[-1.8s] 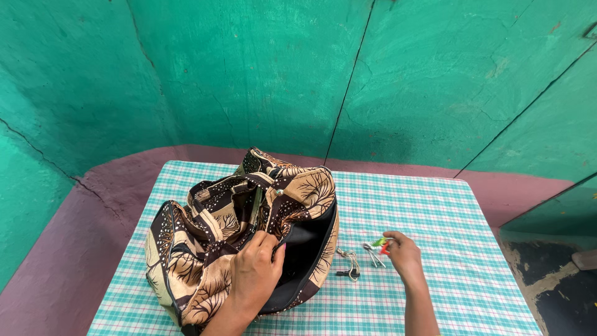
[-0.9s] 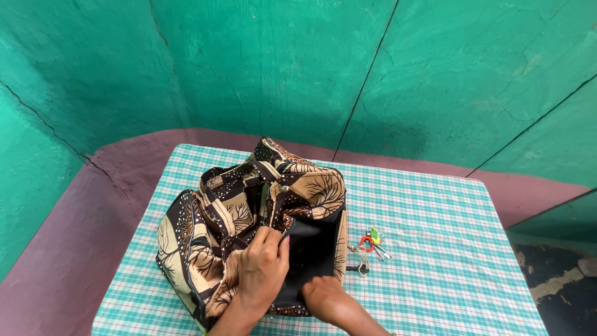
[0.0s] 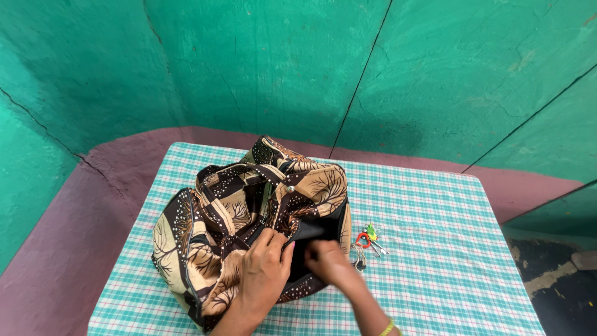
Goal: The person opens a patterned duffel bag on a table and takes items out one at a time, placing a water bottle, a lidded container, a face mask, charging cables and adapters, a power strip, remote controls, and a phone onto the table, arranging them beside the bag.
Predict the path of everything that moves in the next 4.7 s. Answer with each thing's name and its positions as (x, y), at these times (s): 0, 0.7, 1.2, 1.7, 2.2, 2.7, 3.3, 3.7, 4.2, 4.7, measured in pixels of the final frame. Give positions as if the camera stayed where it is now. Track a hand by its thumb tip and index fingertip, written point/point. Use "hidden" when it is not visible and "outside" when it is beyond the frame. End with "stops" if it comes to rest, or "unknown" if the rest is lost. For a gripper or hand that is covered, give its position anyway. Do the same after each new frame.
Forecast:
black-headed vehicle key: (312, 254) (404, 261) (387, 259) (394, 267) (397, 266) (409, 271) (436, 265) (418, 269) (414, 272) (415, 280)
left hand: (292, 244)/(284, 244) (312, 262)/(306, 247) (338, 331)/(340, 296) (333, 283)/(323, 245) (370, 297)/(367, 275) (367, 285)/(363, 264) stops
right hand: (311, 261)/(310, 255) (404, 259)/(399, 247) (402, 265)/(394, 248) (428, 279)/(421, 267) (400, 268)/(405, 254) (401, 272)/(405, 262) (443, 265)/(424, 250) (427, 265)/(409, 255) (425, 270)/(408, 266) (425, 279)/(408, 268)

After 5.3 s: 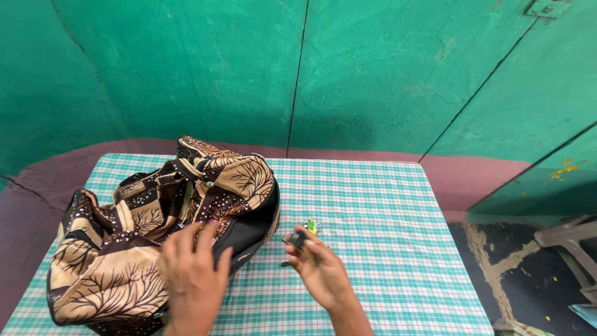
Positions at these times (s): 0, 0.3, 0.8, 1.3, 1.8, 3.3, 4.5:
keys on a white string loop: (286, 264) (286, 264) (286, 264) (295, 248) (308, 256) (270, 240) hidden
left hand: (229, 252)/(212, 228) (208, 250)/(201, 231) (219, 242)/(215, 230) (286, 276)/(293, 265) (303, 272)/(297, 246) (227, 255)/(217, 237) (249, 251)/(248, 242)
right hand: (307, 242)/(296, 229) (226, 260)/(222, 246) (282, 233)/(278, 228) (294, 255)/(305, 248) (315, 247)/(305, 246) (274, 240)/(269, 231) (327, 237)/(320, 231)

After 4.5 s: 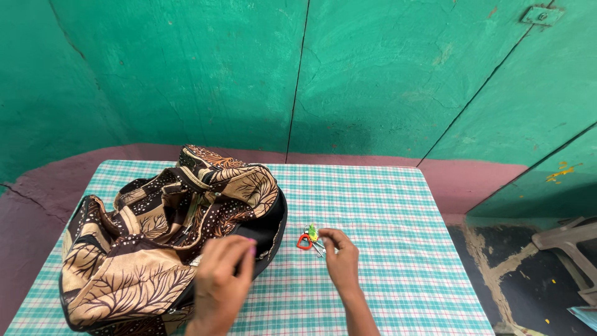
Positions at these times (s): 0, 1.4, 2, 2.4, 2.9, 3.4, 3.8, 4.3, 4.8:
patterned duffel bag: (173, 243) (173, 243) (173, 243) (166, 251) (162, 243) (162, 247) (159, 248) (153, 248) (157, 244)
key bunch with red ring and green tag: (310, 240) (338, 250) (329, 258) (251, 253) (230, 272) (230, 272) (230, 272) hidden hidden
left hand: (251, 251)/(250, 243) (315, 289)/(304, 259) (280, 282)/(277, 271) (241, 302)/(235, 293) (156, 312)/(169, 293) (148, 329)/(152, 310) (160, 314)/(157, 296) (162, 311)/(158, 307) (156, 322)/(153, 318)
right hand: (326, 238)/(320, 232) (357, 229)/(353, 236) (358, 231)/(346, 236) (276, 205)/(260, 231) (234, 234)/(234, 259) (173, 322)/(184, 307) (165, 309)/(169, 305) (206, 281)/(211, 278) (280, 193)/(286, 194)

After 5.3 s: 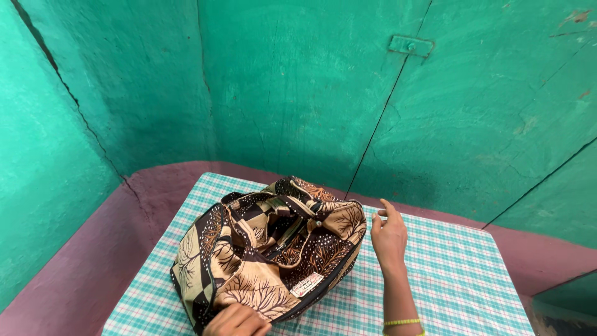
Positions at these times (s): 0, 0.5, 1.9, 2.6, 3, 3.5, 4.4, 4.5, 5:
left hand: (267, 324)/(257, 324) (239, 225)/(235, 219) (256, 234)/(251, 222) (181, 257)/(173, 232) (180, 259)/(174, 240) (180, 259)/(183, 258) (268, 233)/(284, 224) (268, 233)/(284, 220) (261, 238)/(268, 237)
right hand: (374, 215)/(381, 201) (302, 221)/(303, 212) (369, 214)/(370, 206) (299, 193)/(302, 175) (260, 219)/(268, 210) (328, 170)/(333, 172) (299, 225)/(291, 223) (301, 225)/(294, 223) (306, 231)/(299, 227)

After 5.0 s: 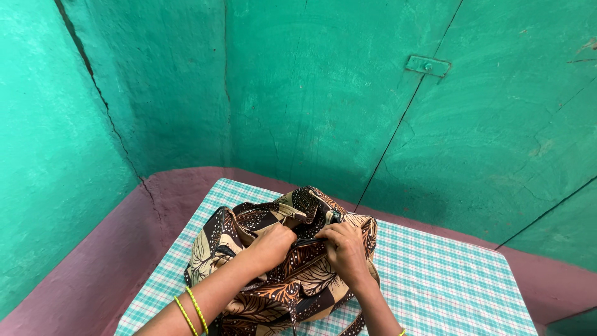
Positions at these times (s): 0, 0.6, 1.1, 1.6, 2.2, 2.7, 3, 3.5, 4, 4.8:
blue water bottle: hidden hidden hidden (304, 276) (304, 276) (277, 281) (287, 288) (291, 273) (273, 266) (398, 254)
left hand: (281, 244)/(287, 244) (269, 242)/(269, 242) (184, 260)/(187, 259) (224, 252)/(238, 245) (269, 284)/(268, 282) (255, 304)/(262, 233) (262, 323)/(272, 242) (279, 250)/(276, 240) (256, 210)/(279, 222) (387, 297)/(381, 208)
right hand: (325, 240)/(319, 236) (297, 235)/(299, 233) (311, 253)/(314, 251) (315, 306)/(316, 307) (321, 298)/(320, 298) (286, 291)/(273, 267) (295, 275)/(288, 255) (303, 297)/(298, 250) (284, 290)/(245, 271) (451, 277)/(434, 187)

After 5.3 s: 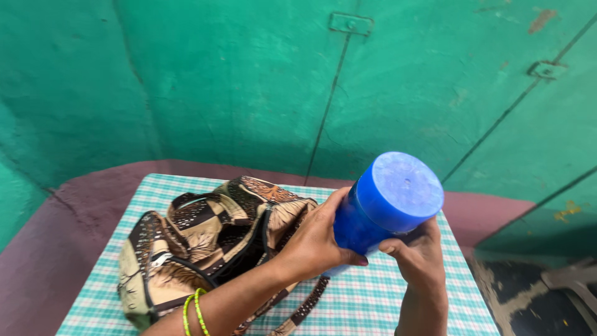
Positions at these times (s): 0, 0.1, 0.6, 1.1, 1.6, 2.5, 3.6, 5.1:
patterned duffel bag: (219, 254) (219, 254) (219, 254) (219, 254) (219, 254) (216, 260) (213, 261) (204, 257)
blue water bottle: (375, 213) (385, 211) (394, 213) (387, 204) (396, 204) stops
white charger with cable: hidden hidden hidden hidden hidden hidden (216, 250) (346, 251)
left hand: (370, 268)/(361, 189) (382, 263)/(366, 185) (396, 228)/(382, 179) (298, 217)/(290, 196) (264, 223)/(264, 203) (195, 255)/(191, 227) (183, 278)/(197, 236) (345, 289)/(342, 263)
right hand: (382, 246)/(401, 192) (384, 256)/(404, 200) (370, 241)/(396, 217) (366, 229)/(397, 212) (374, 227)/(405, 212) (248, 274)/(245, 256) (218, 258)/(221, 228) (342, 255)/(353, 234)

